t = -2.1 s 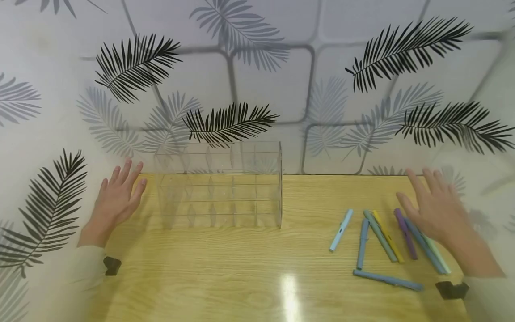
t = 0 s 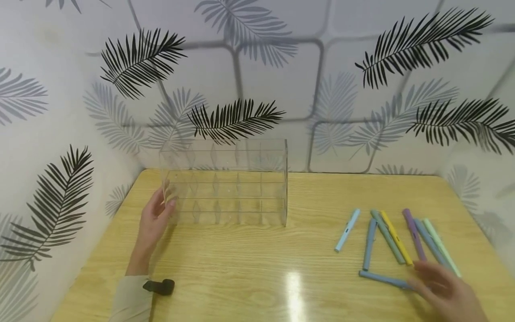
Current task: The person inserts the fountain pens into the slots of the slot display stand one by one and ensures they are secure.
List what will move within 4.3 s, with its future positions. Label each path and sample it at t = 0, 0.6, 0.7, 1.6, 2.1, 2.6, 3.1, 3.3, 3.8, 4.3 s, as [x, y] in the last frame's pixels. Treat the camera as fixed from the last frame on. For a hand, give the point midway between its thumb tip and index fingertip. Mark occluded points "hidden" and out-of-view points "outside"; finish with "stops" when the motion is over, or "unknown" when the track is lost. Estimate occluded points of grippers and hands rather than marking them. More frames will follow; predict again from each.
blue fountain pen: [394, 282] [395, 281] [394, 279] [391, 253] [377, 243] [363, 231] [345, 219] [334, 215] [304, 199] [277, 189]
right hand: [399, 262] [398, 275] [398, 274] [395, 234] [377, 219] [364, 204] [346, 191] [336, 189] [308, 173] [284, 162]

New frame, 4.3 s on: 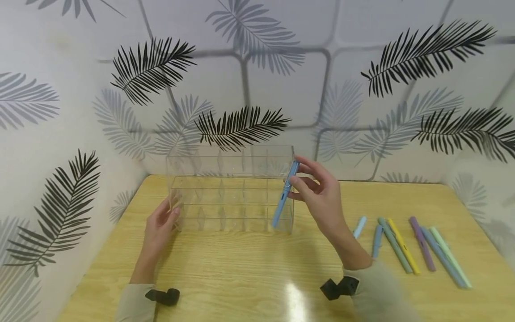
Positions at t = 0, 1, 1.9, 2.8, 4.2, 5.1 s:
blue fountain pen: [286, 194] [241, 147] [219, 132] [214, 149] stops
right hand: [291, 168] [253, 127] [232, 116] [227, 133] [232, 136] [273, 139]

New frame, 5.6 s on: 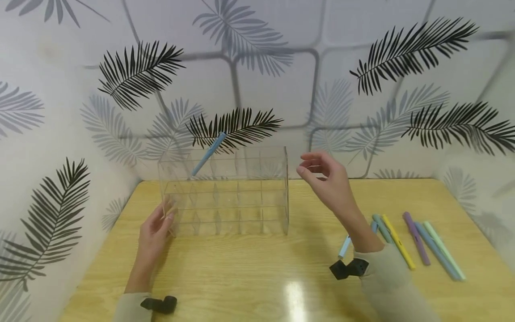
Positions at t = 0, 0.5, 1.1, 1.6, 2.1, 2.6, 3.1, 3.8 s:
light blue fountain pen: [350, 238] [350, 238] [350, 238] [350, 237] [351, 238] [354, 230] [348, 219] [331, 213]
right hand: [298, 164] [321, 189] [343, 203] [344, 211] [338, 217] [340, 210] [341, 199] [332, 188]

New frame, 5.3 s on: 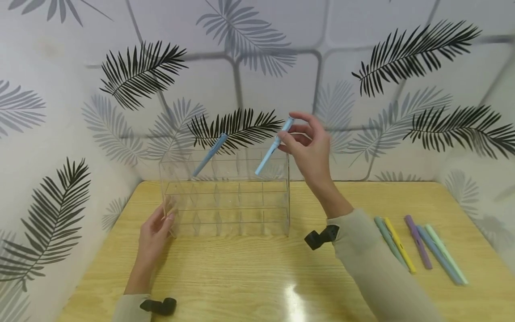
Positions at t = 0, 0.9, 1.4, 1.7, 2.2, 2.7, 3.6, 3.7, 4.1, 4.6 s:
light blue fountain pen: [274, 147] [247, 135] [235, 143] [232, 148] [233, 154] stops
right hand: [282, 127] [256, 119] [246, 128] [243, 132] [245, 136] [247, 137] [283, 146] [289, 152] [312, 169] [339, 191]

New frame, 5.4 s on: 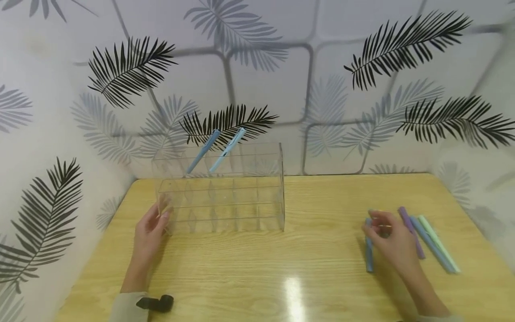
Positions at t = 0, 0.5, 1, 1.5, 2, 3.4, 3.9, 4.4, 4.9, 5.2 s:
blue fountain pen: [369, 246] [369, 245] [368, 249] [369, 241] [365, 227] [308, 170] [286, 139] [268, 128] [255, 138] [250, 145]
right hand: [359, 215] [360, 221] [357, 228] [358, 221] [352, 204] [315, 149] [298, 122] [280, 114] [269, 122] [263, 127]

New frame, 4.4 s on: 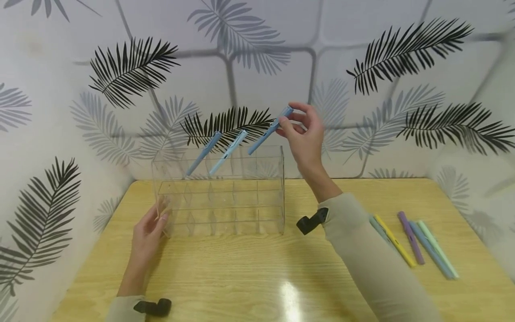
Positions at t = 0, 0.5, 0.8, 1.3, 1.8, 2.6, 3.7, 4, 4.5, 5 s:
blue fountain pen: [270, 131] [257, 141] [252, 147] [252, 150] stops
right hand: [282, 117] [271, 125] [264, 129] [264, 132] [266, 135] [284, 136] [336, 188] [348, 200] [367, 208] [369, 215]

